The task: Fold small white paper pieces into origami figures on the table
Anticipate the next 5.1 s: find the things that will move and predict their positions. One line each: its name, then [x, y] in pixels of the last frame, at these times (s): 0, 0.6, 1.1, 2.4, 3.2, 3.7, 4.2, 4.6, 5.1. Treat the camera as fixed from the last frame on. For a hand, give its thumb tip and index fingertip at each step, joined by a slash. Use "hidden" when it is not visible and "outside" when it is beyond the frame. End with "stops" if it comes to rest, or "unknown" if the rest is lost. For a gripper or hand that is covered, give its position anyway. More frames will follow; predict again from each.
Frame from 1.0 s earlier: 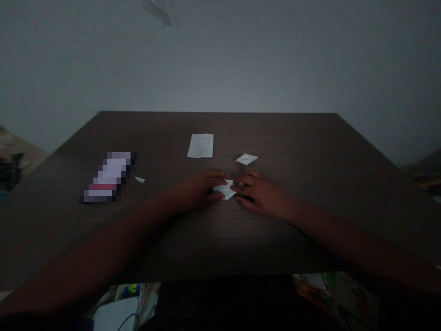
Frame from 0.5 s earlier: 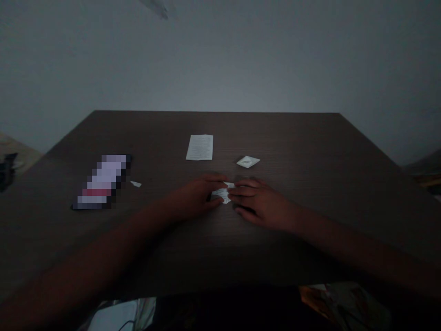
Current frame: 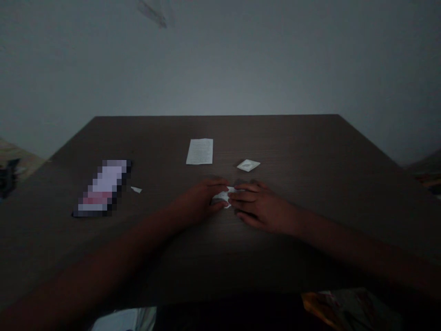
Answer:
right hand: [237, 213]/[225, 206] [240, 212]/[226, 203] [239, 211]/[228, 204] [239, 211]/[227, 202] [239, 210]/[226, 200] [240, 212]/[228, 205] [240, 208]/[231, 204] [245, 196]/[238, 194] [241, 207]/[236, 204]

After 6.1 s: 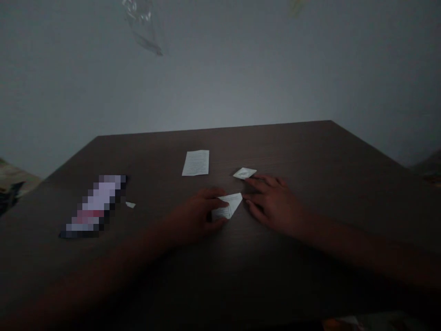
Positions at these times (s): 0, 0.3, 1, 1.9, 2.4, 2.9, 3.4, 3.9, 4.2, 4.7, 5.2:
left hand: [224, 223]/[229, 210] [219, 219]/[230, 209] [218, 226]/[231, 211] [219, 214]/[225, 211] [220, 216]/[226, 211] [221, 216]/[227, 211] [221, 216]/[227, 212] [221, 219]/[226, 213] [225, 221]/[229, 214] [226, 222]/[230, 213] [231, 218]/[228, 214]
right hand: [246, 205]/[242, 202] [241, 218]/[232, 211] [238, 226]/[232, 225] [242, 225]/[228, 215] [242, 227]/[229, 217] [244, 229]/[231, 219] [237, 242]/[229, 221] [241, 232]/[231, 225] [241, 224]/[229, 213] [238, 231]/[229, 213] [238, 231]/[230, 212]

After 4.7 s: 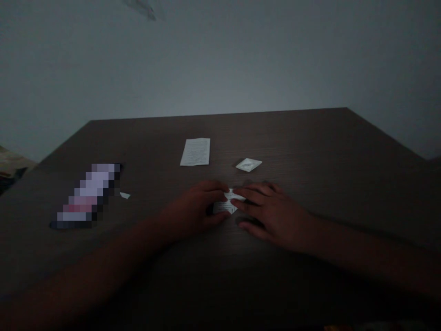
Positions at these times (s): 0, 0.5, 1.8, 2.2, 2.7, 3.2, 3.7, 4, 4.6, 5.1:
left hand: [226, 213]/[230, 204] [231, 210]/[228, 206] [228, 207]/[235, 202] [228, 209]/[234, 203] [226, 209]/[234, 203] [228, 215]/[235, 204] [226, 216]/[228, 212] [229, 216]/[228, 221] [228, 206]/[226, 204] [226, 209]/[225, 208]
right hand: [238, 223]/[229, 204] [239, 222]/[230, 203] [238, 204]/[237, 204] [234, 215]/[235, 204] [241, 200]/[241, 192] [251, 191]/[245, 192] [244, 213]/[235, 210] [243, 211]/[239, 213] [243, 225]/[236, 227] [244, 222]/[236, 225]

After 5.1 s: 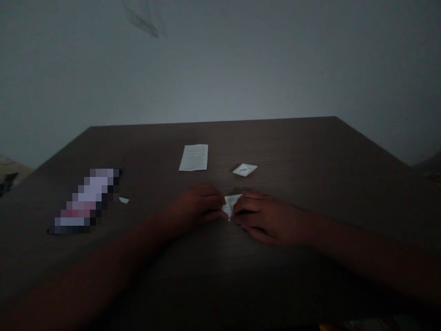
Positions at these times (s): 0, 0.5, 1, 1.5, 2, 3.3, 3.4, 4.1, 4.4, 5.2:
left hand: [224, 214]/[223, 212] [220, 211]/[223, 207] [219, 213]/[222, 210] [222, 211]/[223, 209] [223, 211]/[224, 208] [226, 208]/[226, 207] [226, 208]/[225, 207] [213, 202]/[217, 204] [222, 214]/[225, 215] [212, 203]/[220, 205]
right hand: [241, 226]/[234, 229] [240, 227]/[234, 228] [240, 227]/[234, 230] [240, 225]/[233, 228] [243, 226]/[234, 229] [241, 225]/[234, 229] [241, 225]/[234, 230] [242, 226]/[233, 229] [242, 226]/[236, 229] [243, 218]/[227, 215]

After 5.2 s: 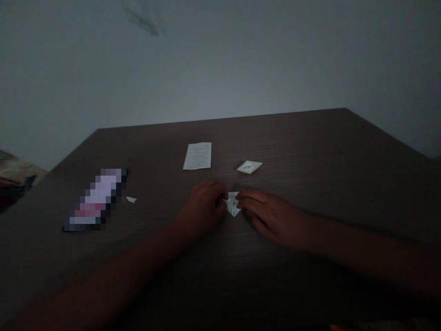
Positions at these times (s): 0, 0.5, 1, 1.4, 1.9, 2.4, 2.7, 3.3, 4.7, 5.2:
partly folded white printed paper: [233, 202] [234, 202] [233, 202] [231, 201] [231, 201] [231, 200] [231, 200] [238, 202] [242, 218] [239, 218]
left hand: [216, 201]/[225, 202] [225, 210]/[229, 203] [220, 205]/[224, 199] [216, 201]/[218, 195] [217, 201]/[218, 196] [221, 208]/[225, 202] [211, 193]/[213, 190] [222, 207]/[228, 211] [232, 227]/[242, 215] [229, 217]/[238, 218]
right hand: [248, 215]/[232, 213] [246, 220]/[227, 213] [246, 219]/[227, 214] [244, 218]/[226, 211] [245, 219]/[225, 210] [244, 218]/[226, 210] [245, 219]/[226, 210] [245, 210]/[230, 199] [241, 225]/[238, 218] [241, 222]/[242, 222]

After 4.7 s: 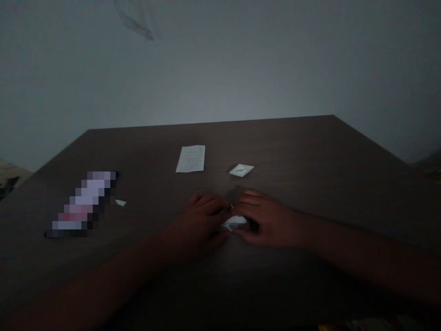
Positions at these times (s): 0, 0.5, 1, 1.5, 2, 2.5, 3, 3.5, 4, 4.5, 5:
partly folded white printed paper: [234, 222] [231, 221] [231, 217] [223, 207] [222, 206] [226, 203] [227, 203] [231, 201] [235, 211] [235, 209] [233, 205]
left hand: [224, 231]/[234, 219] [221, 220]/[230, 221] [223, 215]/[228, 212] [216, 206]/[222, 204] [213, 205]/[221, 201] [214, 210]/[223, 204] [213, 213]/[222, 211] [221, 211]/[226, 210] [227, 223]/[232, 216] [228, 221]/[231, 211] [223, 210]/[227, 209]
right hand: [233, 228]/[230, 221] [233, 225]/[234, 225] [234, 210]/[236, 215] [229, 228]/[217, 212] [231, 231]/[222, 209] [232, 227]/[228, 201] [235, 219]/[234, 195] [237, 208]/[239, 189] [237, 201]/[237, 204] [231, 219]/[231, 200] [229, 213]/[231, 198]

